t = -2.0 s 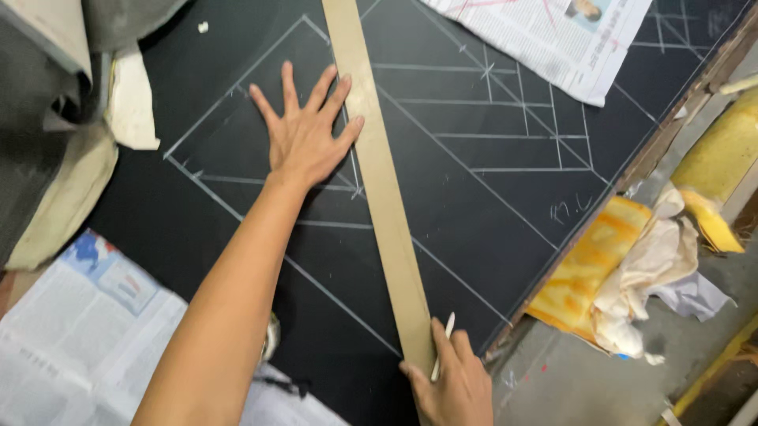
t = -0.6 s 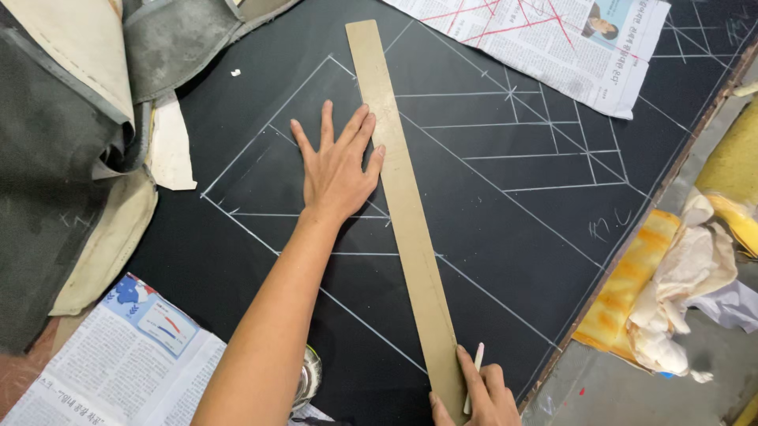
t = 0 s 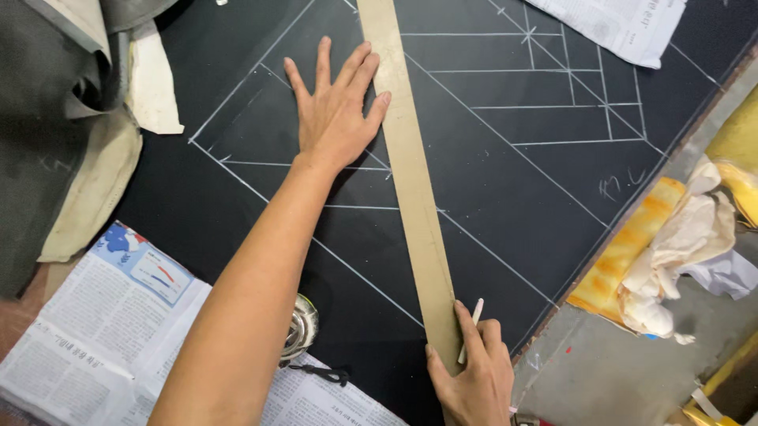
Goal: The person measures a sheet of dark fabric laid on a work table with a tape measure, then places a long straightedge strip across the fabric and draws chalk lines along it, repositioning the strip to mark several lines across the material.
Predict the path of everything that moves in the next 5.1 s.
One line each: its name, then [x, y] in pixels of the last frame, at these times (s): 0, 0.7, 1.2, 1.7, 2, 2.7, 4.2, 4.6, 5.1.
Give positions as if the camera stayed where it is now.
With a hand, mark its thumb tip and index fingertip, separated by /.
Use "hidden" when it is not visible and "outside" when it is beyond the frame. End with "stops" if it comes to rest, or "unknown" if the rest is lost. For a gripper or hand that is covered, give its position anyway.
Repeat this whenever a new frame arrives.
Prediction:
long tan straightedge strip: [418, 213] [417, 194] [417, 193] [424, 226] [427, 228] [420, 201] [425, 212] [416, 190] [413, 185]
white chalk stick: [471, 328] [475, 327] [475, 325] [475, 323] [479, 322] [476, 322] [444, 227] [461, 206] [474, 170]
left hand: [387, 96]/[375, 59] [391, 94]/[383, 54] [389, 97]/[380, 58] [399, 156]/[382, 60] [401, 143]/[381, 59] [398, 144]/[381, 61] [401, 153]/[389, 62] [402, 153]/[391, 56] [397, 153]/[398, 54]
right hand: [430, 352]/[458, 300] [433, 347]/[462, 296] [435, 350]/[464, 296] [434, 349]/[462, 301] [436, 351]/[466, 301] [436, 350]/[464, 294] [450, 230]/[443, 215] [448, 205]/[446, 192] [487, 162]/[468, 161]

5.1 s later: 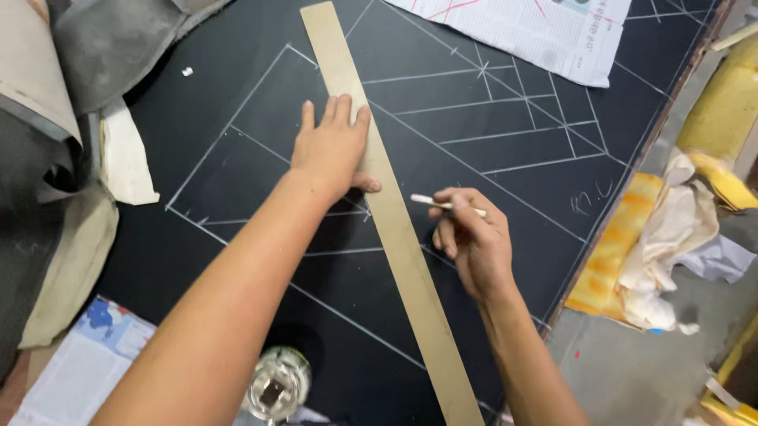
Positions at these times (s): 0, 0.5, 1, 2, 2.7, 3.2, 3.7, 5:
long tan straightedge strip: [392, 222] [392, 222] [391, 225] [392, 226] [397, 240] [403, 248] [405, 257] hidden
white chalk stick: [447, 206] [417, 167] [422, 167] [413, 141] [382, 122] [410, 200] [429, 249] [385, 252]
right hand: [458, 198]/[441, 198] [408, 170]/[407, 152] [438, 169]/[412, 146] [418, 139]/[413, 136] [386, 119]/[388, 118] [418, 198]/[416, 197] [440, 255]/[432, 250] [387, 259]/[387, 253]

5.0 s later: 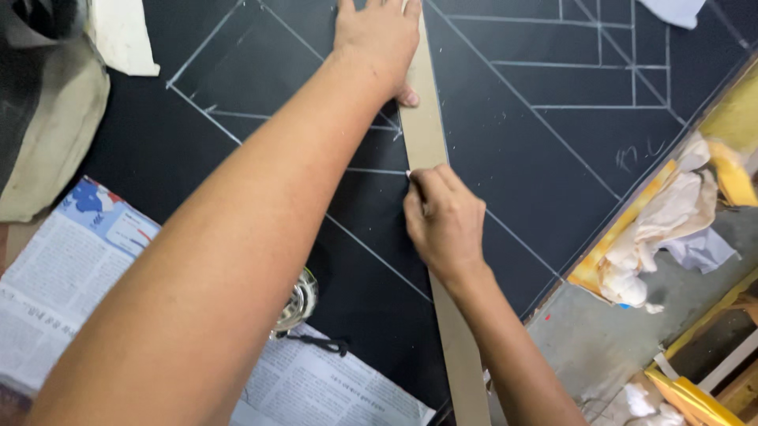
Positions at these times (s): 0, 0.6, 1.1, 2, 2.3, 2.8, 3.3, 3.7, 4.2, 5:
long tan straightedge strip: hidden [434, 177] [439, 178] [432, 175] [412, 170] [507, 178] [479, 181] [473, 166] [473, 167] [433, 152]
white chalk stick: [412, 176] [407, 146] [414, 185] [473, 338] [486, 371] [635, 364] [659, 214] [664, 177] [693, 145] [587, 110]
right hand: [413, 185]/[414, 178] [407, 148]/[413, 146] [420, 185]/[422, 184] [453, 375]/[501, 349] [440, 395]/[481, 368] [601, 382]/[623, 338] [638, 259]/[641, 214] [655, 226]/[648, 174] [667, 198]/[673, 151] [607, 135]/[582, 124]

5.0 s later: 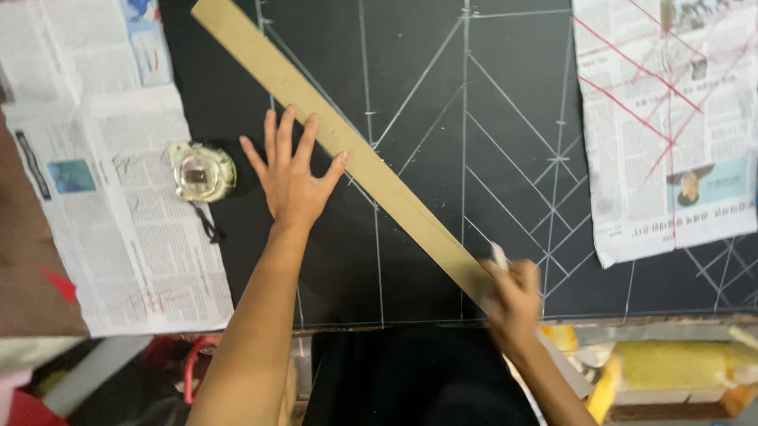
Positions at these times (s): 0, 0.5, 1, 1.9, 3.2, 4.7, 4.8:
long tan straightedge strip: [385, 189] [375, 175] [365, 167] [359, 162] [365, 167] [356, 154] [353, 153]
white chalk stick: [499, 258] [448, 217] [447, 224] stops
left hand: [344, 157]/[316, 120] [346, 158]/[316, 119] [346, 156]/[304, 110] [343, 150]/[308, 106] stops
right hand: [495, 283]/[486, 263] [420, 250]/[433, 210] [419, 249]/[432, 211] [418, 252]/[432, 214] [417, 255]/[436, 221] stops

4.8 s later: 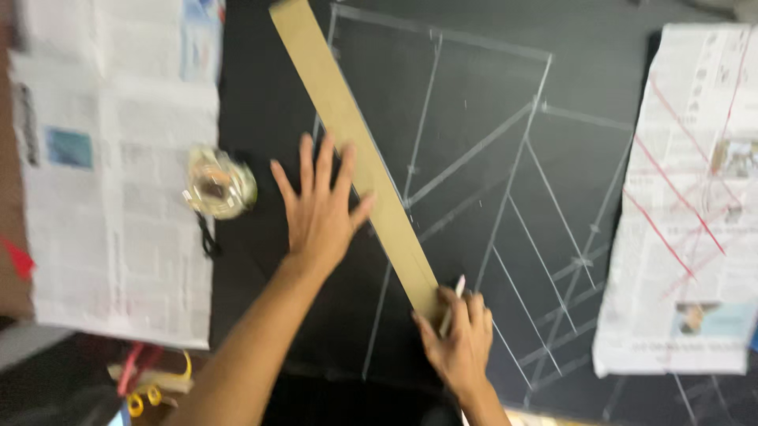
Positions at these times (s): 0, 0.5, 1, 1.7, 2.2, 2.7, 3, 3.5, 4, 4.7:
long tan straightedge strip: [379, 201] [401, 241] [403, 245] [398, 232] [402, 238] [400, 231] [400, 220] [485, 260] [420, 299] [392, 281]
white chalk stick: [455, 301] [431, 242] [437, 255] [422, 232] [430, 248] [501, 347] [499, 350] outside [344, 414] [288, 397]
left hand: [375, 198]/[349, 146] [400, 240]/[351, 144] [399, 241]/[354, 144] [395, 237]/[356, 145] [396, 234]/[356, 139] [394, 232]/[349, 150] [342, 314]/[326, 272] [309, 311]/[317, 283] [306, 275]/[327, 265] [447, 250]/[481, 212]
right hand: [418, 316]/[444, 290] [429, 250]/[424, 233] [431, 251]/[427, 244] [424, 230]/[418, 224] [433, 249]/[426, 242] [459, 365]/[487, 338] [452, 366]/[479, 362] [467, 425]/[469, 420] [347, 399]/[353, 396] [298, 374]/[303, 374]

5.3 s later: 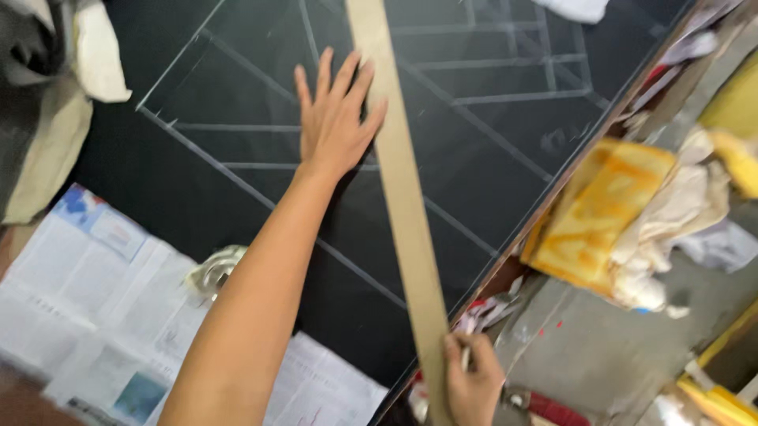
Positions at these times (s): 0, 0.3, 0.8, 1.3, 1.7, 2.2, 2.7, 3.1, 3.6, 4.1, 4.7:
long tan straightedge strip: [404, 199] [407, 193] [407, 178] [408, 178] [406, 179] [411, 200] [406, 197] [410, 196] [412, 195] [411, 203] [420, 205]
white chalk stick: [465, 356] [478, 340] [481, 342] [482, 343] [480, 342] [513, 323] [496, 311] [486, 351] [483, 351] [475, 365] [464, 386]
left hand: [380, 102]/[368, 66] [364, 97]/[371, 63] [393, 119]/[369, 65] [394, 120]/[370, 64] [395, 120]/[371, 65] [393, 120]/[368, 63] [388, 140]/[371, 73] [395, 137]/[376, 70] [398, 137]/[378, 70] [394, 129]/[371, 58] [443, 395]/[457, 369]
right hand: [449, 343]/[453, 342] [457, 337]/[460, 334] [462, 337]/[464, 334] [463, 339]/[465, 336] [464, 339]/[467, 334] [499, 327]/[507, 301] [487, 342]/[485, 303] [433, 369]/[473, 332] [433, 375]/[469, 336] [468, 362]/[502, 332] [465, 402]/[458, 370]

